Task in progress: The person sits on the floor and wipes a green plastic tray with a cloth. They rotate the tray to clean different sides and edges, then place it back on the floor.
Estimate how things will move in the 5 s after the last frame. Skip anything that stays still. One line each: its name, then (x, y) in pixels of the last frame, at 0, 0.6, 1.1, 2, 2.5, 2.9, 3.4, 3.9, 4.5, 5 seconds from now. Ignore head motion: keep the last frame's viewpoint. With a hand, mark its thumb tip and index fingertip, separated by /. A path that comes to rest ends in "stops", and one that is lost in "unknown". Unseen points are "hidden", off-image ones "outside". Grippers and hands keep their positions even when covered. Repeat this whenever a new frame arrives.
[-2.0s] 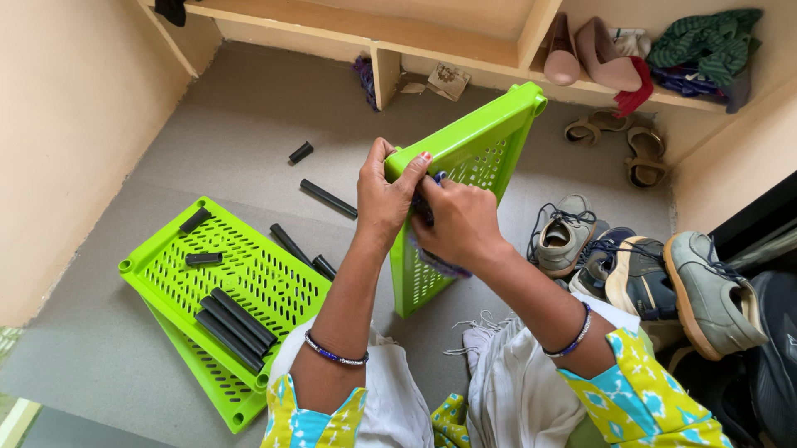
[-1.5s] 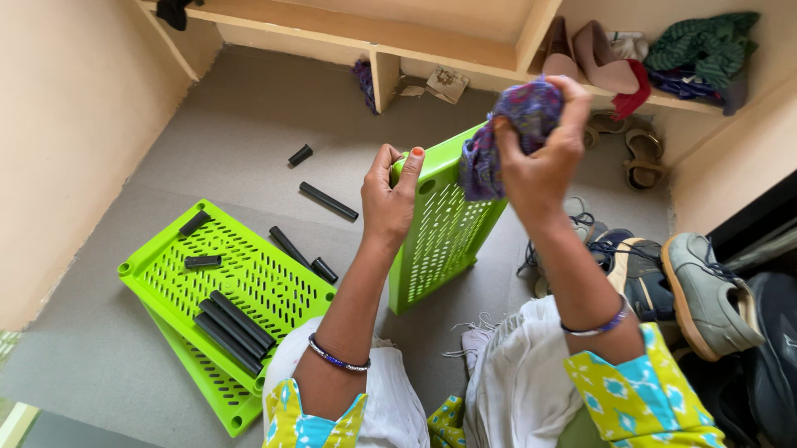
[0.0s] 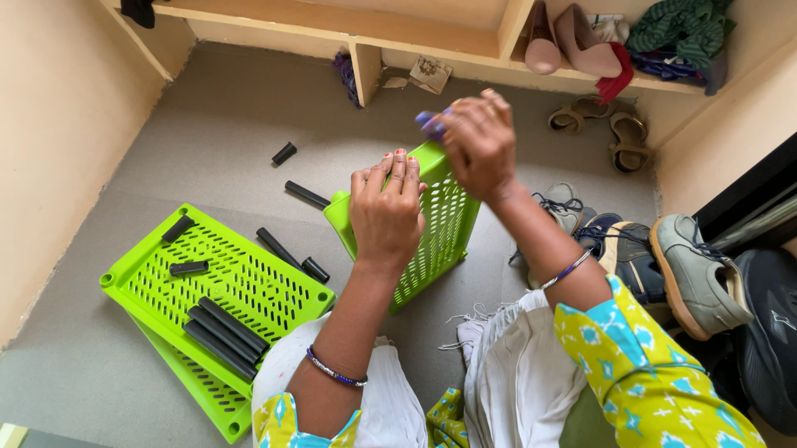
green perforated plastic tray: (431, 224) (437, 215) (432, 210) (440, 222) (429, 205) (457, 212) (463, 221) (437, 212) (467, 208) (459, 200)
purple patterned cloth: (436, 126) (495, 115) (470, 170) (464, 176) (449, 200) (476, 146) (476, 149) (534, 115) (508, 93) (565, 120)
left hand: (415, 183)/(410, 158) (415, 185)/(413, 161) (432, 189)/(417, 144) (406, 198)/(408, 160) (412, 194)/(416, 158) (426, 189)/(416, 162) (463, 206)/(441, 183) (423, 197)/(416, 178) (425, 191)/(417, 181) (398, 182)/(384, 156)
right hand: (449, 129)/(444, 118) (514, 101)/(500, 101) (480, 109)/(473, 130) (472, 142)/(472, 155) (426, 141)/(435, 158) (468, 132)/(484, 130) (461, 130)/(492, 147) (586, 54)/(569, 85) (540, 90)/(522, 72) (566, 86)/(566, 92)

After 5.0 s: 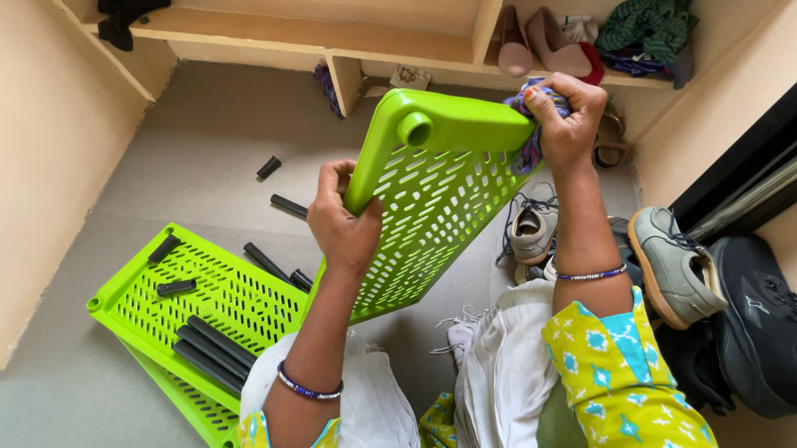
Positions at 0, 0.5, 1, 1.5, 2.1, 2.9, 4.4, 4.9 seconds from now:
green perforated plastic tray: (433, 205) (448, 222) (448, 196) (450, 213) (448, 213) (445, 207) (443, 207) (435, 191)
purple patterned cloth: (532, 122) (492, 145) (405, 152) (498, 108) (502, 118) (506, 105) (422, 155) (472, 127)
left hand: (372, 191)/(357, 167) (404, 227)/(397, 161) (406, 214)/(392, 178) (402, 216)/(394, 140) (406, 202)/(415, 151) (391, 219)/(404, 166) (399, 194)/(349, 173) (352, 197)/(316, 170)
right hand: (530, 89)/(530, 95) (471, 116)/(486, 117) (395, 160)/(395, 153) (487, 111)/(492, 85) (505, 106)/(498, 92) (525, 77)/(508, 83) (443, 139)/(425, 99) (477, 105)/(465, 109)

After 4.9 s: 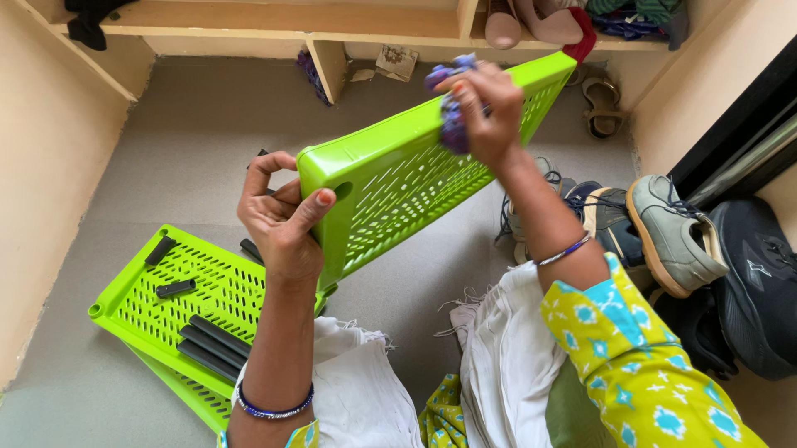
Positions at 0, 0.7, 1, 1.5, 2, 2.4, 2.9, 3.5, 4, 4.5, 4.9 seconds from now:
green perforated plastic tray: (417, 177) (421, 164) (394, 188) (379, 186) (373, 180) (391, 175) (411, 182) (427, 168) (429, 194) (416, 202) (415, 193)
purple patterned cloth: (453, 106) (442, 143) (455, 109) (359, 154) (508, 59) (424, 89) (595, 37) (583, 79) (548, 60) (490, 86) (493, 140)
left hand: (330, 189)/(291, 163) (395, 190)/(379, 132) (361, 203)/(360, 186) (357, 181)/(348, 178) (363, 198)/(339, 188) (372, 208)/(334, 185) (380, 214)/(343, 195) (347, 210)/(330, 195) (383, 195)/(338, 149) (385, 194)/(390, 139) (382, 169)/(402, 123)
right hand: (456, 81)/(445, 87) (421, 103)/(444, 105) (434, 70)/(460, 42) (354, 178)/(345, 156) (515, 58)/(509, 45) (416, 109)/(420, 100) (611, 29)/(612, 27) (603, 60)/(599, 67) (534, 39)/(557, 49) (484, 76)/(501, 70) (495, 126)/(518, 124)

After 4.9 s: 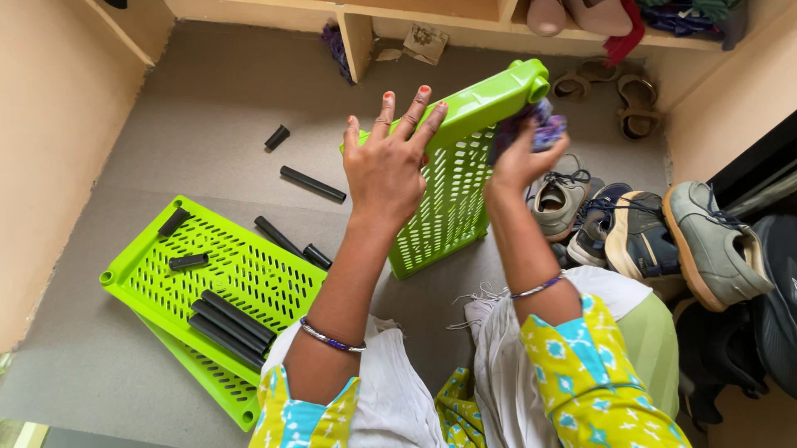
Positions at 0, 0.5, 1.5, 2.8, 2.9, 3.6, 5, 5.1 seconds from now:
green perforated plastic tray: (448, 180) (459, 162) (444, 172) (451, 144) (458, 135) (460, 127) (474, 120) (474, 120)
purple patterned cloth: (528, 131) (426, 204) (708, 278) (412, 192) (423, 154) (411, 160) (460, 215) (458, 214)
left hand: (416, 153)/(442, 105) (417, 146)/(437, 100) (412, 144)/(427, 99) (420, 121)/(418, 84) (419, 118)/(419, 81) (419, 104)/(419, 71) (453, 109)/(449, 79) (452, 106)/(447, 77)
right hand: (533, 116)/(556, 116) (421, 220)/(413, 197) (693, 312)/(704, 280) (373, 183)/(393, 147) (392, 162)/(408, 138) (395, 180)/(408, 154) (459, 210)/(474, 202) (465, 203)/(469, 201)

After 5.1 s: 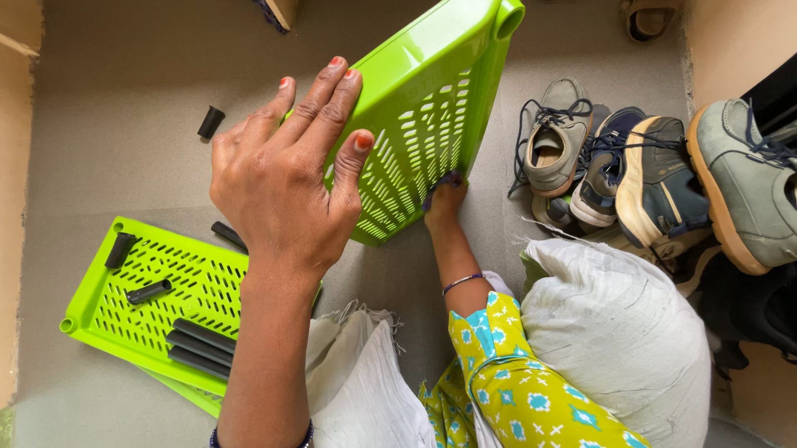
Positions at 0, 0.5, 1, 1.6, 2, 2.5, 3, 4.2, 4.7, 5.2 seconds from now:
green perforated plastic tray: (411, 137) (403, 134) (395, 145) (386, 194) (373, 232) (377, 239) (386, 223) (394, 201) (396, 196) (399, 185)
purple patterned cloth: (443, 187) (454, 78) (465, 116) outside (305, 142) (383, 75) (465, 32) (343, 120) (525, 6) (269, 176)
left hand: (369, 125)/(354, 74) (370, 120)/(347, 61) (370, 132)/(350, 78) (366, 163)/(342, 104) (319, 209)/(202, 82) (383, 199)/(304, 89) (348, 183)/(329, 132) (309, 185)/(317, 143) (293, 198)/(318, 135) (263, 190)/(266, 145)
right hand: (449, 173)/(454, 167) (424, 96)/(462, 54) (457, 130)/(491, 100) (443, 28)/outside (291, 174)/(299, 154) (387, 121)/(376, 83) (466, 35)/(467, 21) (342, 140)/(314, 96) (532, 2)/outside (276, 182)/(232, 121)

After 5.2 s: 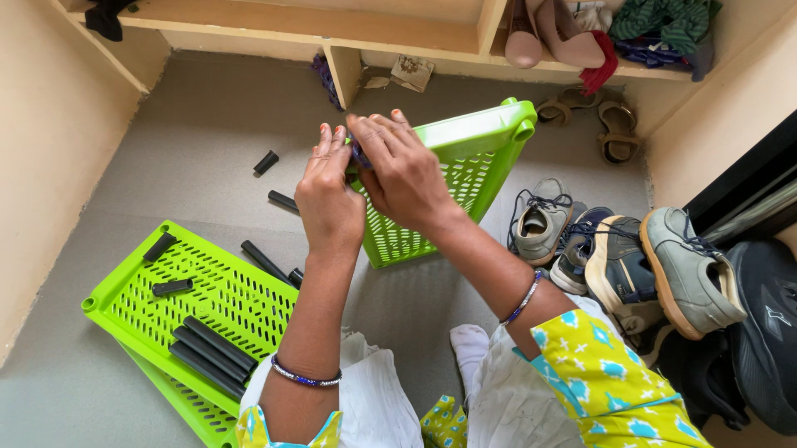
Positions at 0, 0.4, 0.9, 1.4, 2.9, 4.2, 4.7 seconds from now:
green perforated plastic tray: (430, 187) (419, 198) (427, 191) (427, 196) (414, 223) (415, 214) (419, 199)
purple patterned cloth: (360, 154) (494, 103) (376, 139) (416, 129) (427, 144) (434, 167) (391, 170)
left hand: (341, 173)/(353, 144) (341, 175)/(356, 146) (345, 177)/(359, 151) (352, 175)/(359, 148) (384, 192)/(394, 138) (377, 210)/(391, 165) (375, 200)/(374, 188)
right hand: (360, 161)/(354, 116) (497, 99)/(491, 93) (379, 154)/(373, 136) (417, 133)/(417, 120) (425, 134)/(428, 138) (426, 166)/(431, 169) (393, 173)/(405, 166)

